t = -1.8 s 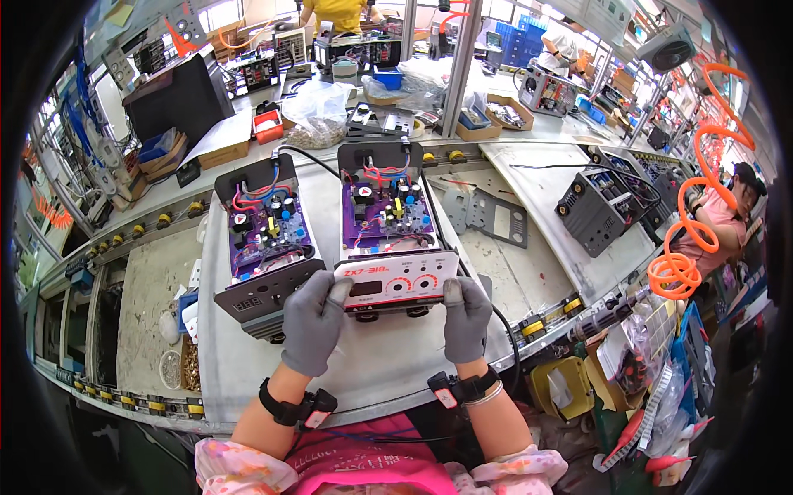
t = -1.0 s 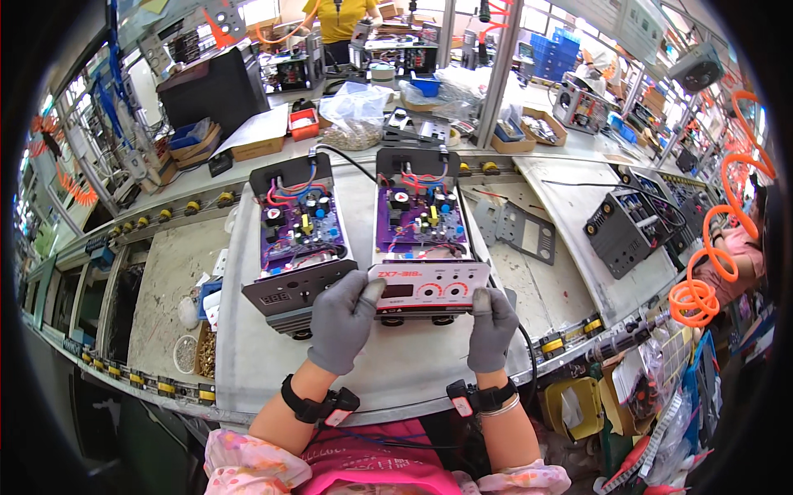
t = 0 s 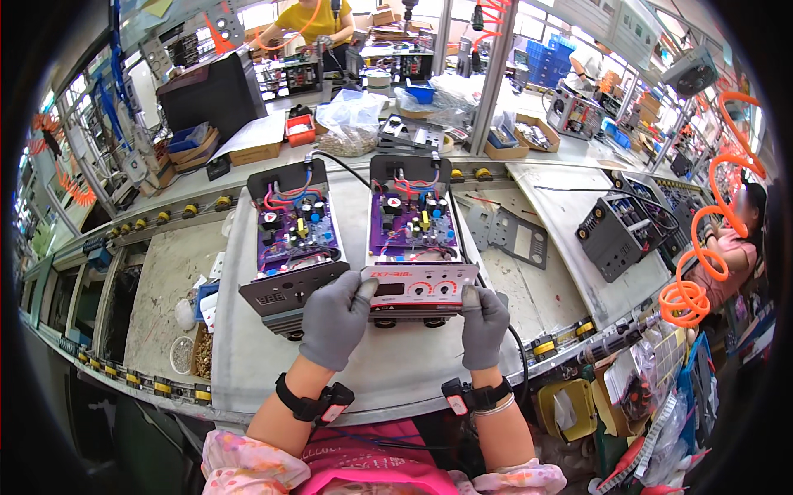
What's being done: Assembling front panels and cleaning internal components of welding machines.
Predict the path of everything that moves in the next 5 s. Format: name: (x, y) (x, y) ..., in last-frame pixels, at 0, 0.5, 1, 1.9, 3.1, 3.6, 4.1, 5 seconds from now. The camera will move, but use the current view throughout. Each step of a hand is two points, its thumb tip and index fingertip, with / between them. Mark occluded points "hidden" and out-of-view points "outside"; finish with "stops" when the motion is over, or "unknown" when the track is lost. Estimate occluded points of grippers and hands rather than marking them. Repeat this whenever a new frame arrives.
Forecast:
white and red control panel sticker: hidden hidden hidden hidden (338, 390) (307, 376) (306, 400) (318, 377)
white sticker backing paper: hidden hidden hidden hidden (340, 459) (310, 445) (305, 456) (313, 428)
left hand: (372, 282)/(358, 296) (375, 280)/(351, 290) (363, 362)/(359, 362) (370, 393)/(370, 392) (343, 400)/(360, 401) (310, 383)/(329, 392) (304, 396)/(317, 408) (302, 364)/(327, 374)
right hand: (467, 289)/(462, 294) (458, 283)/(481, 297) (583, 371)/(585, 372) (641, 359)/(641, 352) (373, 424)/(360, 396) (336, 407)/(321, 381) (332, 422)/(317, 396) (331, 413)/(318, 381)

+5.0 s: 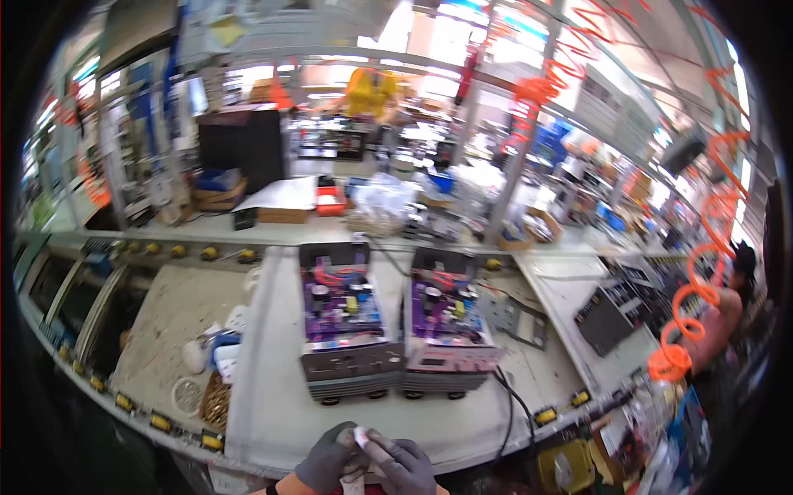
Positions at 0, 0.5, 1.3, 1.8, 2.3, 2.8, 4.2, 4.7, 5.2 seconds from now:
white and red control panel sticker: (361, 438) (427, 437) outside outside (445, 480) outside outside outside outside
white sticker backing paper: (353, 483) outside outside outside (342, 478) (289, 407) outside outside outside
left hand: (347, 427)/(364, 436) (382, 422)/(393, 428) outside outside/(466, 480) (357, 423)/(377, 407) (269, 363)/(283, 343) (421, 473)/(421, 464) outside/(448, 462) outside/(437, 486)
right hand: (371, 470)/(366, 441) (421, 470)/(420, 449) outside outside outside outside outside outside outside

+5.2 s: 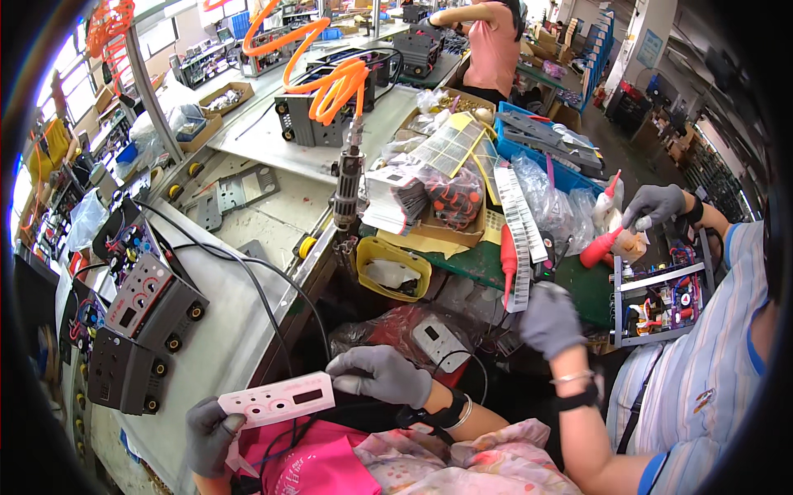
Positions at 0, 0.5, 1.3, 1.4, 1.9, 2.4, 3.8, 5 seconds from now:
white and red control panel sticker: (278, 401) (281, 377) (347, 368) (356, 363) (392, 343) (411, 349) (384, 364) (376, 371)
white sticker backing paper: (237, 459) (236, 435) (282, 415) (291, 409) (329, 385) (347, 386) (315, 411) (306, 420)
left hand: (243, 421)/(241, 410) (239, 397)/(242, 383) (300, 376)/(301, 371) (310, 370)/(312, 366) (355, 349)/(352, 347) (378, 355)/(371, 347) (342, 375)/(343, 366) (333, 387)/(336, 375)
right hand: (341, 384)/(333, 369) (403, 348)/(401, 338) (415, 348)/(412, 339) (429, 338)/(428, 329) (552, 350)/(560, 340) (595, 338)/(596, 328) (548, 323)/(551, 314) (584, 328)/(574, 312)

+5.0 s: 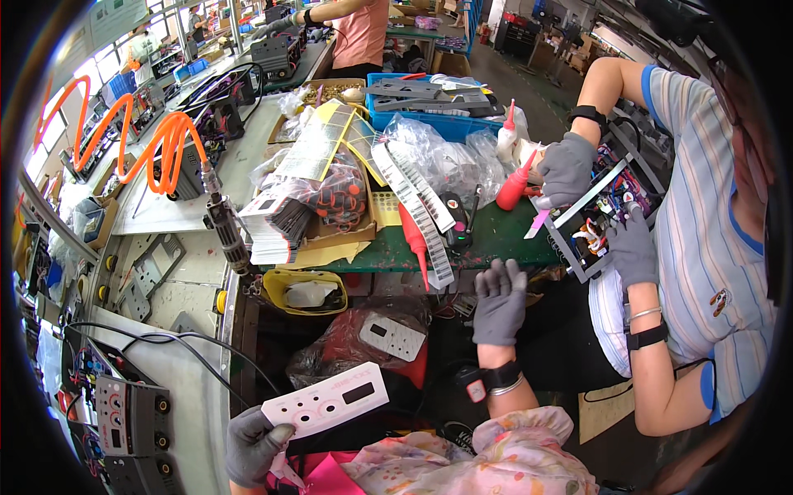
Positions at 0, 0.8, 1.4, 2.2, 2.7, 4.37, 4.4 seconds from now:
white and red control panel sticker: (325, 402) (305, 418) (292, 424) (279, 432) (263, 436) (242, 458) (240, 459)
white sticker backing paper: (285, 470) (276, 485) (267, 488) (256, 492) (256, 494) outside outside
left hand: (291, 432)/(291, 419) (271, 448)/(276, 438) (260, 453)/(265, 440) (246, 459)/(253, 449) (234, 461)/(240, 441) (233, 482)/(237, 469) (231, 482)/(236, 469)
right hand: (525, 276)/(509, 262) (374, 311)/(362, 309) (339, 336)/(331, 330) (280, 393)/(273, 382) (286, 407)/(272, 407) (257, 464)/(242, 446) (255, 464)/(240, 447)

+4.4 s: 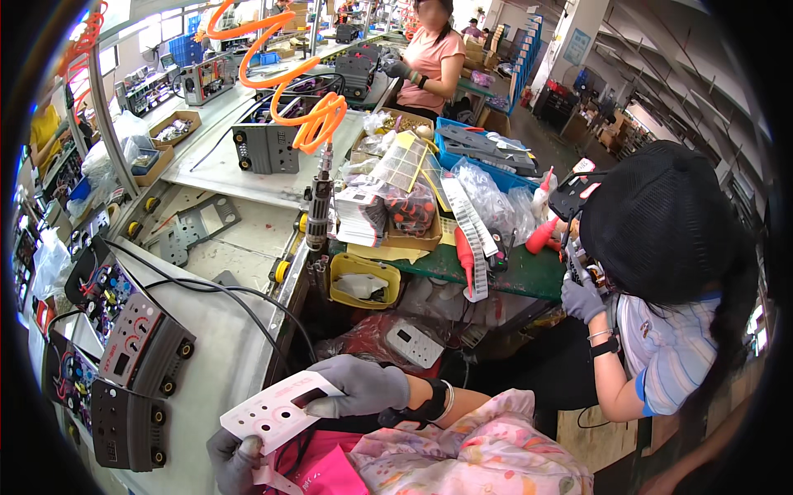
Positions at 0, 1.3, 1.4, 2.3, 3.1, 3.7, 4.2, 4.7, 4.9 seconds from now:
white and red control panel sticker: (283, 411) (231, 397) (226, 399) (171, 416) (174, 446) (208, 430) (214, 446) (200, 445) (201, 446)
white sticker backing paper: (274, 478) (261, 484) (259, 489) outside hidden hidden outside stops
left hand: (256, 438)/(260, 427) (224, 441)/(231, 431) (219, 444)/(230, 438) (185, 494)/(194, 490) (164, 488)/(159, 477) (185, 468)/(164, 443) (190, 480)/(200, 483) (182, 484)/(193, 486) (185, 487)/(195, 490)
right hand: (314, 410)/(296, 395) (273, 375)/(257, 321) (255, 407)/(235, 363) (199, 427)/(184, 415) (213, 418)/(184, 381) (227, 401)/(235, 394) (234, 412)/(234, 402) (236, 396)/(227, 340) (254, 352)/(253, 310)

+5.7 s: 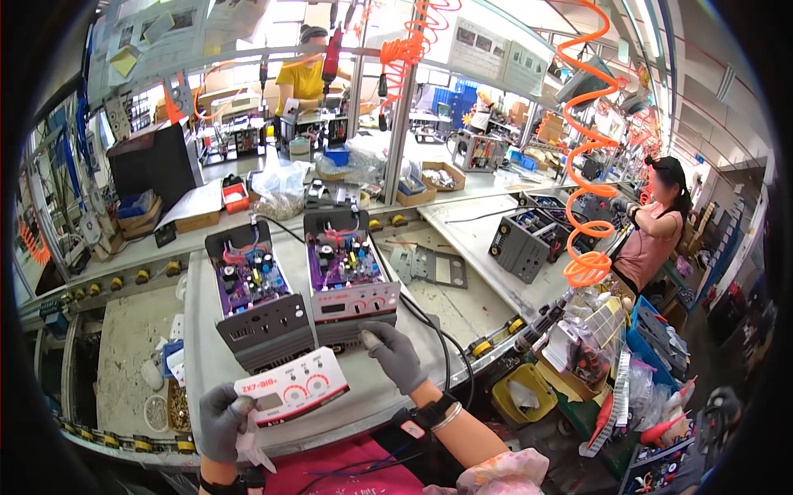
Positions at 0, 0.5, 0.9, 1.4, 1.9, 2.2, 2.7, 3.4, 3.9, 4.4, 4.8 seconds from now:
white and red control panel sticker: (356, 303) (381, 291) stops
white and red control panel sticker: (292, 387) (294, 381) (292, 365) (275, 333) (276, 334) (277, 332) (278, 333) (247, 322) (245, 316) stops
left hand: (246, 399)/(251, 400) (249, 393)/(254, 394) (247, 374)/(250, 377) (236, 345)/(231, 351) (236, 345)/(231, 354) (236, 343)/(234, 350) (235, 342)/(234, 351) (207, 327)/(211, 331) (212, 326)/(204, 329) (211, 312)/(209, 326) (212, 315)/(206, 324)
right hand: (364, 335)/(361, 326) (383, 304)/(387, 300) (329, 351)/(321, 350) (311, 315)/(306, 319) (313, 316)/(308, 320) (313, 316)/(309, 320) (314, 315)/(310, 318) (288, 306)/(292, 313) (282, 305)/(290, 311) (283, 303)/(297, 310) (594, 413)/(601, 398)

